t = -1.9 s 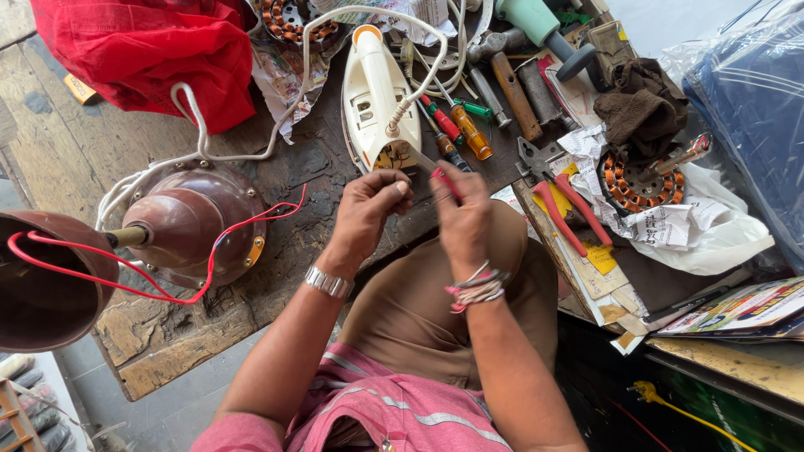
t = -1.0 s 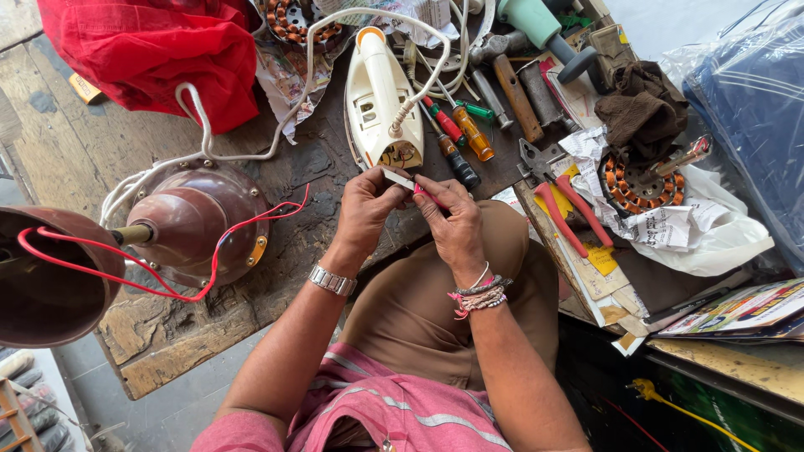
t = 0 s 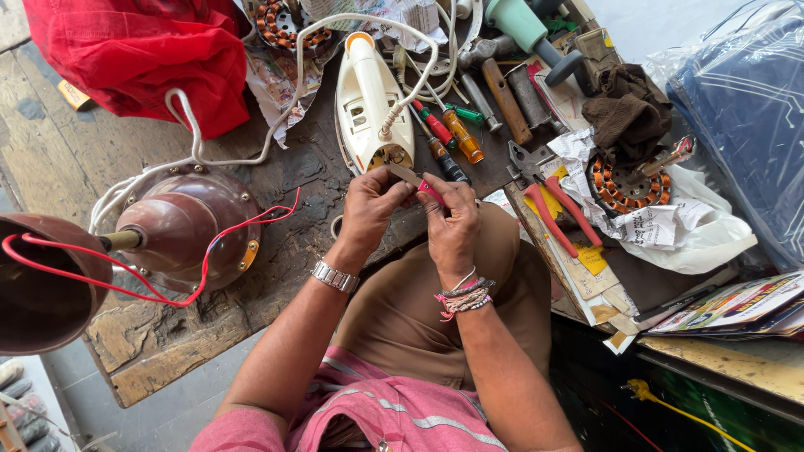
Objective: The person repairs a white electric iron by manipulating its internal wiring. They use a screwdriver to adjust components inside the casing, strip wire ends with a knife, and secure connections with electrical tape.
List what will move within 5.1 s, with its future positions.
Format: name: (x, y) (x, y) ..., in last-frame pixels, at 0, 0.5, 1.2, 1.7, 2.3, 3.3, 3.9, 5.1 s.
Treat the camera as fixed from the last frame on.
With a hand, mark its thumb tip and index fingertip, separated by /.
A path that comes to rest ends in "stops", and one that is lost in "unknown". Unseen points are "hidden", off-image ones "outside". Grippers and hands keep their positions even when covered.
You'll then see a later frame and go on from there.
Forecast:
pink-handled knife: (420, 183) (428, 182) (431, 187) (436, 179) (414, 180) (439, 182) (402, 182) (411, 177)
left hand: (409, 182)/(414, 181) (396, 185)/(402, 183) (403, 193)/(406, 187) (400, 188)/(403, 182) (401, 188)/(404, 185) (401, 186)/(404, 180) (382, 174)/(390, 175) (387, 179)/(393, 181)
right hand: (419, 195)/(427, 175) (428, 191)/(433, 176) (413, 187)/(412, 184) (417, 186)/(412, 186) (417, 182)/(422, 176) (410, 187)/(411, 182) (400, 192)/(400, 170) (415, 177)/(411, 170)

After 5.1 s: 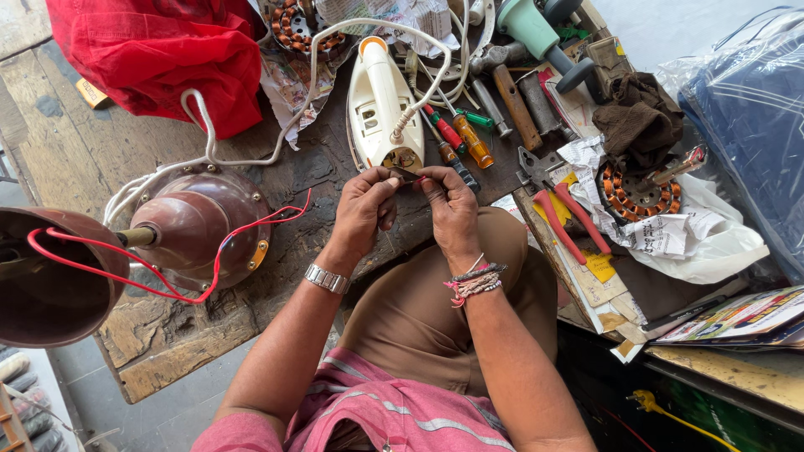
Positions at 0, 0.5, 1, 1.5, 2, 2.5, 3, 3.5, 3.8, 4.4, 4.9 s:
pink-handled knife: (418, 180) (415, 180) (409, 181) (442, 194) (439, 189) (429, 188) (523, 158) (507, 159) (497, 159) stops
left hand: (394, 181)/(400, 183) (395, 182)/(400, 185) (398, 184)/(405, 184) (408, 190)/(409, 185) (412, 190)/(405, 186) (412, 191)/(406, 185) (391, 191)/(385, 183) (385, 177)/(380, 171) (384, 177)/(374, 179) (385, 178)/(376, 152) (388, 179)/(380, 155)
right hand: (423, 180)/(419, 173) (417, 181)/(415, 173) (414, 184)/(410, 177) (418, 187)/(418, 182) (419, 184)/(418, 182) (417, 187)/(425, 179) (503, 152)/(529, 139) (464, 171)/(476, 142) (441, 184)/(444, 161) (419, 188)/(426, 176) (423, 177)/(424, 169)

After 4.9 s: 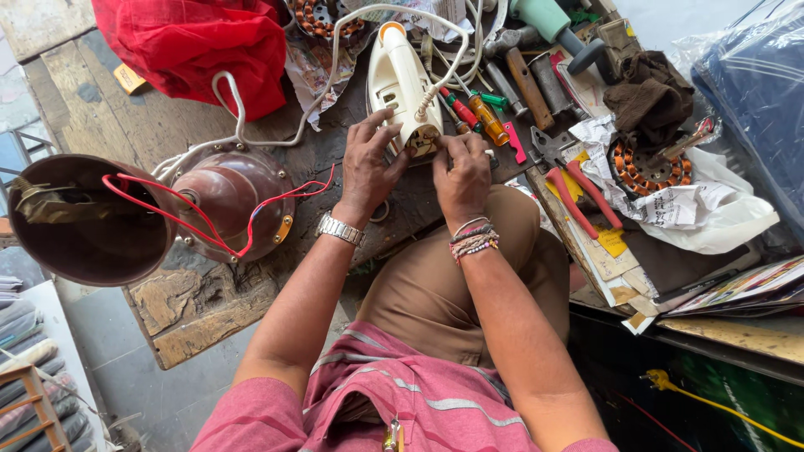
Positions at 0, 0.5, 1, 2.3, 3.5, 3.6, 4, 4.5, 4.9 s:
roll of black electrical tape: (378, 210) (378, 210) (378, 210) (368, 210) (349, 216) (349, 217) (350, 217) (270, 212) (334, 213)
left hand: (407, 152)/(399, 128) (406, 157)/(402, 126) (378, 160)/(394, 131) (381, 220)/(361, 184) (362, 224)/(342, 190) (361, 226)/(344, 191) (361, 227)/(343, 189) (292, 225)/(245, 195) (343, 222)/(328, 186)
right hand: (440, 150)/(441, 141) (431, 163)/(429, 147) (457, 164)/(447, 149) (499, 163)/(511, 147) (495, 165)/(506, 149) (494, 165)/(506, 151) (494, 164)/(505, 150) (492, 164)/(503, 148) (497, 165)/(513, 148)

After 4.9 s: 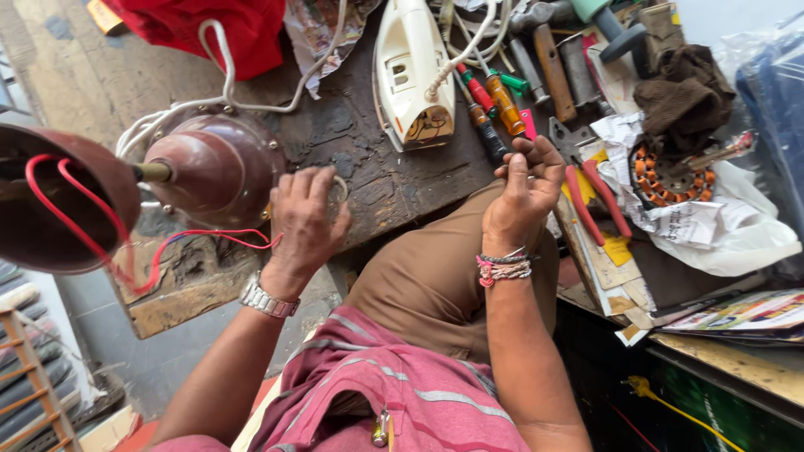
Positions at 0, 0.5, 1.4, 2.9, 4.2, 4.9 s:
white electric iron: (413, 75) (419, 68) (418, 89) (410, 102) (414, 117) (415, 117)
left hand: (345, 201)/(332, 161) outside (385, 11)/(389, 3) (350, 36)/(356, 32) (371, 92)/(379, 57) (370, 96)/(373, 58)
right hand: (517, 155)/(538, 138) (436, 163)/(445, 140) (421, 154)/(465, 105) (416, 172)/(468, 106) (436, 171)/(473, 106) (436, 171)/(473, 108)

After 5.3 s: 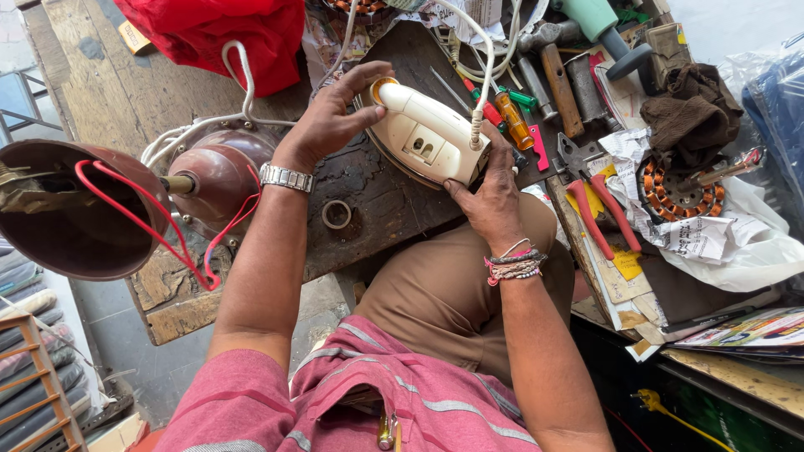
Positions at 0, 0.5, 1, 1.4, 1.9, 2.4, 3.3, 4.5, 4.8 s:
white electric iron: (426, 132) (425, 134) (426, 133) (424, 133) (424, 103) (419, 92) (428, 91) stops
left hand: (385, 113)/(386, 66) (385, 113)/(389, 63) (381, 117)/(383, 76) (390, 134)/(337, 81) (427, 121)/(374, 77) (416, 94)/(384, 39) (425, 79)/(386, 30) (434, 174)/(430, 169) (432, 181)/(428, 175)
right hand: (444, 185)/(481, 124) (445, 186)/(481, 125) (444, 185)/(481, 125) (446, 185)/(484, 124) (437, 182)/(473, 126) (445, 170)/(457, 131) (441, 155)/(449, 155) (476, 141)/(480, 137) (476, 144)/(480, 137)

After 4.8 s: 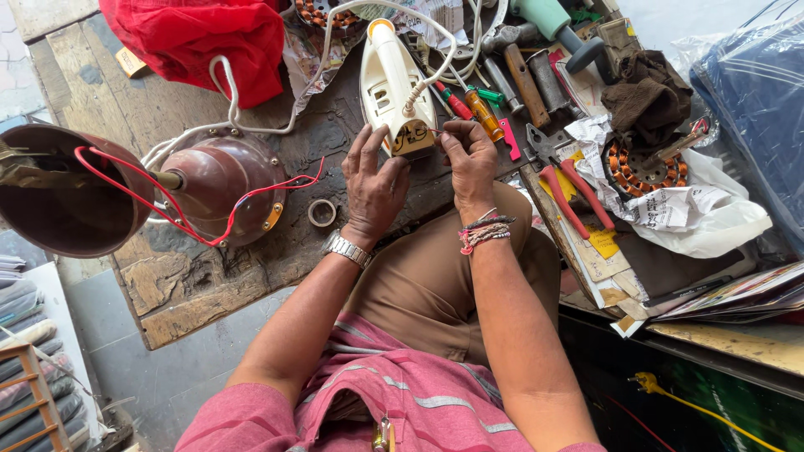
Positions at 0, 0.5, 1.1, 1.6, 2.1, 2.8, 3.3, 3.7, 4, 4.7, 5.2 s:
left hand: (407, 169)/(402, 164) (402, 156)/(395, 149) (406, 156)/(396, 150) (405, 155)/(399, 140) (400, 158)/(395, 144) (394, 159)/(396, 146) (396, 152)/(382, 122) (401, 154)/(393, 117) (403, 161)/(392, 117) (402, 145)/(392, 118) (401, 148)/(391, 118)
right hand: (444, 135)/(447, 128) (434, 143)/(430, 134) (421, 149)/(424, 136) (423, 148)/(425, 135) (422, 149)/(423, 137) (413, 157)/(412, 143) (412, 158)/(408, 144) (414, 158)/(410, 143) (414, 157)/(410, 143) (421, 163)/(408, 148) (423, 165)/(406, 150)

